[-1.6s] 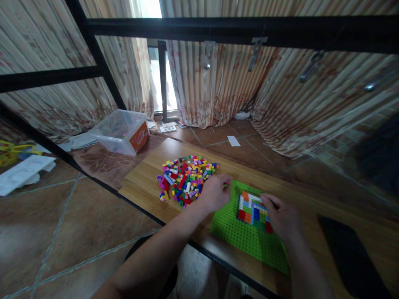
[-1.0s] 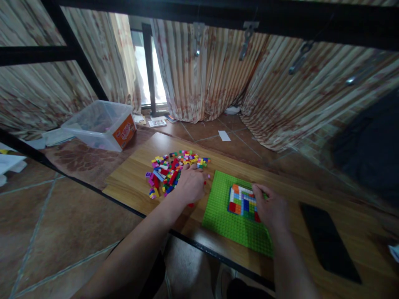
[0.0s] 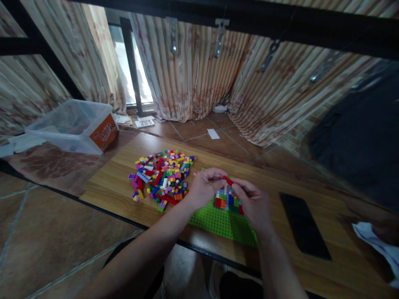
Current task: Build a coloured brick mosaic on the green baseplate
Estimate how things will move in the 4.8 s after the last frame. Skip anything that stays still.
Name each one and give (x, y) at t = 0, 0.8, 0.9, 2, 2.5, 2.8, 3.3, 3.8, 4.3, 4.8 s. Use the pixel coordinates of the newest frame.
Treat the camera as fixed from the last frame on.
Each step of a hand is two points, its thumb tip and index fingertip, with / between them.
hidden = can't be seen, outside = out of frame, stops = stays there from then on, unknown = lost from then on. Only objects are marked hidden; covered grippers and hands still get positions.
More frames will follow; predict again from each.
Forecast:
red brick: (228, 181) (241, 190) (241, 191) (238, 194) stops
left hand: (228, 183)/(228, 179) (218, 186)/(220, 179) (218, 187)/(220, 180) (219, 188)/(221, 181) (217, 190)/(222, 182) (216, 189)/(219, 180) (163, 167)/(163, 168) (144, 177)/(149, 172) (155, 174)/(152, 172) (163, 161)/(162, 158)
right hand: (232, 185)/(229, 182) (240, 192)/(240, 189) (237, 193)/(239, 188) (240, 189)/(236, 187) (239, 188)/(235, 187) (240, 190)/(236, 188) (246, 184)/(244, 186) (241, 183)/(238, 184) (245, 182)/(242, 182) (253, 180)/(248, 181)

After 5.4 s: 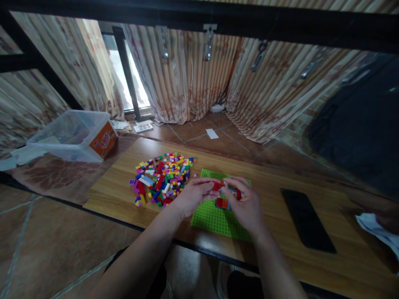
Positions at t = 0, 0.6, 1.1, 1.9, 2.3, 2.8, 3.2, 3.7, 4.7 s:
red brick: (216, 186) (229, 182) (227, 186) stops
left hand: (215, 184)/(220, 184) (218, 185)/(220, 184) (215, 189)/(219, 189) (215, 191)/(220, 194) (217, 193)/(224, 193) (216, 194)/(222, 192) (216, 193)/(223, 192) (219, 199)/(225, 189) (212, 191)/(218, 183)
right hand: (225, 188)/(222, 182) (231, 186)/(229, 183) (228, 188)/(226, 186) (229, 183)/(228, 185) (227, 183)/(226, 183) (227, 183)/(225, 183) (229, 181)/(226, 183) (227, 181)/(225, 184) (238, 177)/(231, 181)

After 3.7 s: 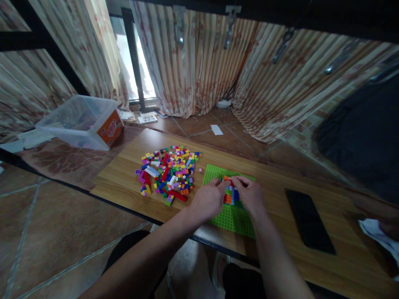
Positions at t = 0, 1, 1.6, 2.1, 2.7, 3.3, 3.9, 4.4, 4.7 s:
small orange brick: hidden (185, 192) (185, 192) (184, 193) (188, 192) (240, 179) (259, 181) stops
left hand: (223, 194)/(230, 184) (217, 186)/(223, 178) (177, 151)/(180, 145) (179, 152)/(181, 147) (186, 156)/(191, 153) (209, 173)/(214, 167) (233, 178)/(238, 178) (233, 178)/(236, 183) (233, 178)/(238, 183)
right hand: (233, 177)/(229, 180) (244, 174)/(236, 177) (186, 202)/(184, 198) (183, 198)/(185, 195) (189, 195)/(184, 195) (241, 183)/(239, 176) (263, 183)/(258, 177) (265, 182)/(260, 177) (262, 180)/(257, 177)

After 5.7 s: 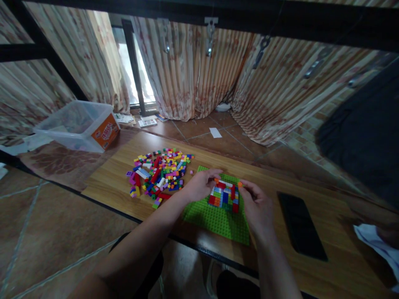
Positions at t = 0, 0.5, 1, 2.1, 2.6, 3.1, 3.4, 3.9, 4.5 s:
small orange brick: (240, 184) (240, 185) (239, 185) (237, 185) (236, 185) (229, 189) stops
left hand: (216, 183)/(224, 174) (215, 183)/(224, 177) (216, 184)/(226, 178) (218, 189)/(223, 186) (219, 189)/(223, 187) (218, 189)/(224, 186) (219, 189)/(224, 186) (218, 189)/(225, 185) (228, 195)/(233, 189)
right hand: (241, 187)/(239, 182) (240, 187)/(238, 182) (239, 187)/(237, 183) (237, 188)/(235, 183) (237, 188)/(235, 184) (228, 190)/(227, 187) (228, 191)/(228, 188) (233, 187)/(234, 182) (237, 185)/(234, 184)

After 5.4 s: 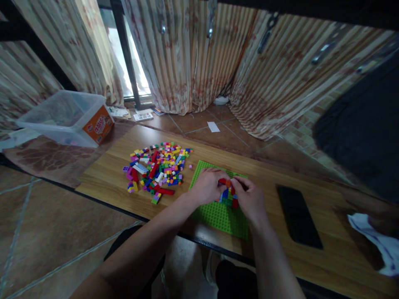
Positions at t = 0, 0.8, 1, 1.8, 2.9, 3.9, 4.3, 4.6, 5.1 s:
left hand: (226, 187)/(230, 184) (224, 186)/(229, 175) (220, 177)/(226, 170) (211, 177)/(221, 169) (215, 178)/(222, 175) (175, 154)/(181, 152) (169, 152)/(176, 150) (171, 155)/(177, 154) (174, 156)/(180, 156)
right hand: (233, 179)/(231, 178) (227, 179)/(227, 178) (234, 176)/(229, 179) (234, 177)/(230, 179) (230, 179)/(227, 179) (198, 182)/(197, 179) (175, 188)/(173, 182) (171, 185)/(171, 177) (176, 182)/(179, 183)

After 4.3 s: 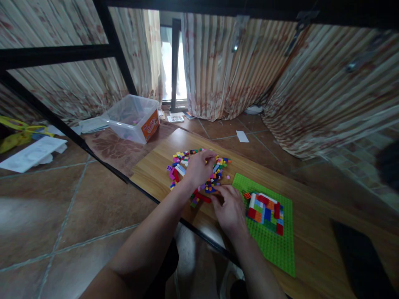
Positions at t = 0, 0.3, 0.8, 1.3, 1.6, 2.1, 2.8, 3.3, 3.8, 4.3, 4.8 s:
blue brick: hidden hidden (220, 188) (230, 187) (243, 182) (252, 190) (256, 194) stops
left hand: (214, 159)/(220, 158) (215, 161)/(220, 161) (218, 163)/(223, 164) (229, 175)/(233, 178) (237, 179)/(238, 181) (252, 188)/(253, 188) (258, 190)/(258, 193) (258, 192)/(260, 195) (259, 193)/(261, 198) (243, 196)/(255, 186) (246, 193)/(254, 184)
right hand: (214, 195)/(212, 188) (210, 191)/(210, 183) (216, 189)/(219, 191) (230, 189)/(226, 185) (242, 185)/(243, 181) (288, 193)/(282, 191) (290, 196)/(283, 192) (258, 200)/(258, 190) (257, 200)/(258, 191) (293, 197)/(289, 194) (293, 196)/(286, 193)

